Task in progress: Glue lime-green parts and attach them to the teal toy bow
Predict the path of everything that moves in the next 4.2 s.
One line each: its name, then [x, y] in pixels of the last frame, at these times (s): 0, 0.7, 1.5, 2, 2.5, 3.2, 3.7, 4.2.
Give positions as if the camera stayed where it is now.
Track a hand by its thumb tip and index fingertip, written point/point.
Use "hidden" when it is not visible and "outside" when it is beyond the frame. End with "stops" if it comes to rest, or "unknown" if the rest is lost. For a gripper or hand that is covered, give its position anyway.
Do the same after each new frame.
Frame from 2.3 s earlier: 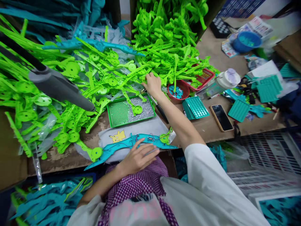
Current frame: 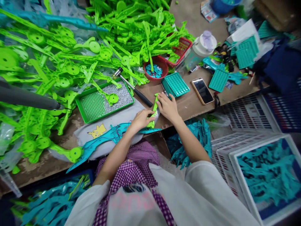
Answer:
lime-green plastic bow limb piece: [155, 109] [154, 110] [154, 112] [154, 112] [151, 117] [151, 102] stops
gray electric screwdriver: [26, 97] [26, 97] [26, 97] [26, 97] [26, 97] [52, 73] [69, 61] [78, 63]
left hand: [154, 119]/[156, 114] [152, 121]/[152, 117] [150, 122]/[149, 121] [150, 121]/[151, 119] [150, 121]/[149, 121] [145, 122]/[147, 119] [150, 120]/[149, 117] [147, 121]/[148, 119]
right hand: [157, 101]/[155, 96] [157, 101]/[155, 95] [156, 101]/[154, 96] [155, 102]/[154, 96] [126, 91]/[124, 77] [41, 78]/[58, 87] [64, 65]/[74, 74] [71, 69]/[78, 75]

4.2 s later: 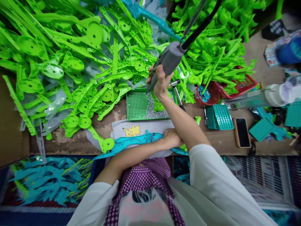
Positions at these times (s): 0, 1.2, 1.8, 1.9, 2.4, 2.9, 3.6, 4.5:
lime-green plastic bow limb piece: [197, 121] [194, 132] [194, 132] [194, 132] [187, 142] [198, 122] [198, 121] [193, 132]
gray electric screwdriver: [166, 63] [273, 117] [258, 106] [260, 105] [275, 74] [162, 64] [191, 51] [260, 136]
right hand: [156, 66]/[149, 70] [270, 114]/[241, 107] [257, 105]/[230, 105] [255, 104]/[229, 105] [282, 88]/[222, 79] [155, 66]/[145, 72] [185, 53]/[163, 57] [260, 142]/[228, 128]

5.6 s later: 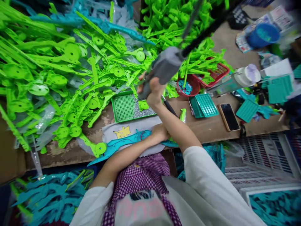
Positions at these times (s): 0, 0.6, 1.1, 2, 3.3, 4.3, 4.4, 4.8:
lime-green plastic bow limb piece: hidden [181, 116] [181, 115] [182, 125] [183, 125] [192, 135] stops
gray electric screwdriver: [162, 70] [137, 73] [138, 71] [266, 148] [221, 143] [175, 72] [167, 79] [154, 72]
right hand: [154, 78]/[141, 81] [126, 75]/[125, 81] [129, 74]/[126, 79] [256, 149]/[215, 130] [216, 150]/[195, 135] [173, 107]/[175, 92] [163, 110]/[168, 94] [145, 110]/[156, 89]

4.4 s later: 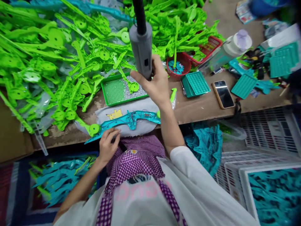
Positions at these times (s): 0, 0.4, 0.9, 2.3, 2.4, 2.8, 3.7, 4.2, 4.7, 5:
gray electric screwdriver: [142, 50] [129, 47] [89, 45] stops
left hand: [119, 134]/[122, 129] [128, 104]/[133, 102] [137, 116]/[140, 108] [133, 118]/[136, 117] [132, 121]/[136, 120] [132, 119]/[133, 116] [132, 134]/[136, 134] [140, 116]/[143, 120] [131, 121]/[133, 120] [128, 122]/[134, 120]
right hand: [131, 74]/[139, 62] [120, 80]/[129, 59] [148, 112]/[147, 107] [143, 104]/[139, 103] [146, 114]/[142, 113] [138, 132]/[135, 128] [134, 134]/[131, 129] [133, 135]/[130, 133] [141, 128]/[140, 125] [137, 121]/[135, 122]

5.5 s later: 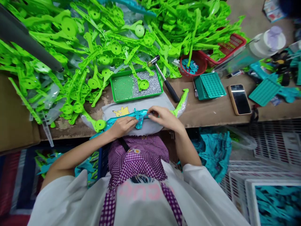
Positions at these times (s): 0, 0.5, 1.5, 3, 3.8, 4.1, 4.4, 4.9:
left hand: [135, 124]/[139, 123] [140, 122]/[143, 124] [140, 120]/[140, 122] [141, 118]/[139, 121] [141, 117]/[139, 121] [140, 117]/[139, 120] [141, 118]/[139, 119] [142, 117]/[144, 115]
right hand: [148, 116]/[147, 115] [135, 107]/[133, 107] [146, 113]/[147, 117] [142, 111]/[141, 114] [142, 112]/[142, 115] [142, 113]/[142, 115] [140, 114]/[143, 114] [141, 113]/[144, 114]

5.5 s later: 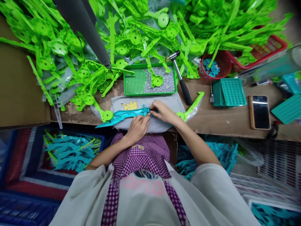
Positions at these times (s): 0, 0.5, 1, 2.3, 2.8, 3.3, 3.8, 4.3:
teal toy bow body: [143, 112] [145, 112] [146, 112] [149, 114] stops
left hand: [150, 122]/[152, 116] [148, 122]/[151, 115] [149, 123]/[152, 117] [151, 110]/[160, 110] [149, 110]/[161, 112] [149, 110]/[162, 112] [151, 110]/[160, 111] [151, 110]/[159, 111]
right hand: [150, 112]/[153, 112] [151, 110]/[153, 110] [150, 110]/[153, 111] [166, 113]/[164, 114] [167, 112]/[166, 114] [167, 110]/[166, 114] [166, 115]/[164, 114] [165, 115]/[164, 115]

